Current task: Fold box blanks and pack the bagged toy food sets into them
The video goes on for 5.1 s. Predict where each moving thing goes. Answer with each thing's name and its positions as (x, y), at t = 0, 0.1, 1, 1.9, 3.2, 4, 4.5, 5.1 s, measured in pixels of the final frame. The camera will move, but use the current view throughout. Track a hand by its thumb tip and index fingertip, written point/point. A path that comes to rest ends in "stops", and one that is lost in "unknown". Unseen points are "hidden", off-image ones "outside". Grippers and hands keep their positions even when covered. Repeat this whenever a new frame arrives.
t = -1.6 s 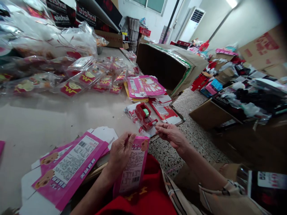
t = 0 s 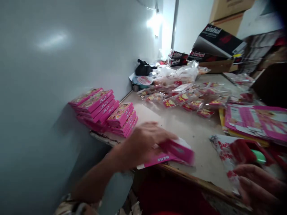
pink toy food box: (176, 150) (144, 113) (131, 108) stops
pink toy food box: (153, 159) (153, 159) (156, 151) (175, 143) (187, 159) (203, 198) (200, 190) (196, 170)
left hand: (170, 149)/(179, 142) (134, 118)/(142, 111) (164, 150)/(163, 133) (188, 147)/(182, 143) (186, 136)/(172, 124) (202, 152)/(201, 155) (202, 152)/(196, 151) (208, 142)/(201, 143)

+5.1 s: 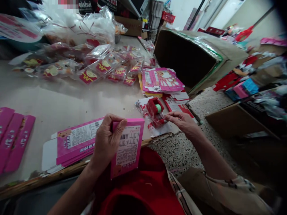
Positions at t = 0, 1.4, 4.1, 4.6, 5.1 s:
pink toy food box: (127, 147) (141, 174) (83, 109) (75, 129) (69, 135)
left hand: (126, 121)/(122, 124) (156, 142)/(150, 138) (105, 117)/(68, 87) (57, 120)/(33, 111) (51, 131)/(43, 130)
right hand: (165, 116)/(164, 119) (153, 140)/(158, 146) (86, 103)/(90, 114) (78, 112)/(85, 91) (85, 114)/(86, 111)

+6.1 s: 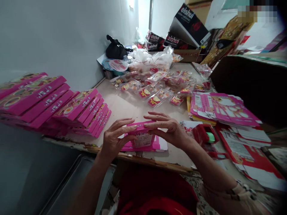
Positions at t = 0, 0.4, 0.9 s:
pink toy food box: (142, 134) (155, 145) (170, 174)
left hand: (138, 137)/(137, 129) (150, 126)/(146, 124) (174, 151)/(172, 151)
right hand: (150, 133)/(144, 126) (229, 139)/(237, 124) (221, 147)/(220, 151)

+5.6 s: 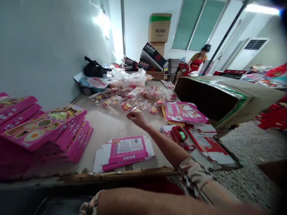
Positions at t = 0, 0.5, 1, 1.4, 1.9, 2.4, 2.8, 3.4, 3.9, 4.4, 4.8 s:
pink toy food box: (128, 148) (128, 148) (125, 143) (134, 143) (143, 152) (135, 142) (153, 168) (150, 186) (149, 174) (146, 155) (160, 164)

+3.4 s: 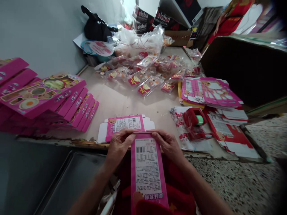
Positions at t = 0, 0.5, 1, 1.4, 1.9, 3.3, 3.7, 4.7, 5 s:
pink toy food box: (147, 169) (147, 160) (147, 140) (162, 152) (170, 156) (108, 121) (113, 121) (125, 112) (132, 110)
left hand: (136, 134)/(137, 132) (139, 127)/(137, 132) (137, 114)/(134, 114) (155, 130)/(153, 128) (176, 129)/(170, 131) (97, 134)/(96, 133) (127, 117)/(117, 101) (127, 123)/(114, 96) (133, 122)/(123, 93)
right hand: (152, 133)/(146, 132) (152, 129)/(151, 132) (222, 126)/(219, 112) (206, 128)/(206, 131) (210, 140)/(209, 146) (144, 84)/(145, 86) (145, 87)/(145, 90) unknown

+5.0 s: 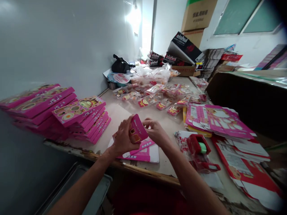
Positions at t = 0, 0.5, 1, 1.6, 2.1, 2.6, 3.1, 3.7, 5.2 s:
pink toy food box: (136, 130) (137, 129) (136, 128) (136, 135) (137, 135) (138, 132) (156, 174) (168, 194) (74, 104)
left hand: (137, 140)/(131, 114) (131, 122)/(129, 117) (131, 125)/(130, 126) (134, 130)/(132, 125) (132, 133)/(134, 126) (135, 132)/(133, 126) (156, 150)/(152, 151) (174, 165)/(170, 169) (65, 117)/(67, 110)
right hand: (140, 124)/(139, 129) (141, 121)/(148, 109) unknown

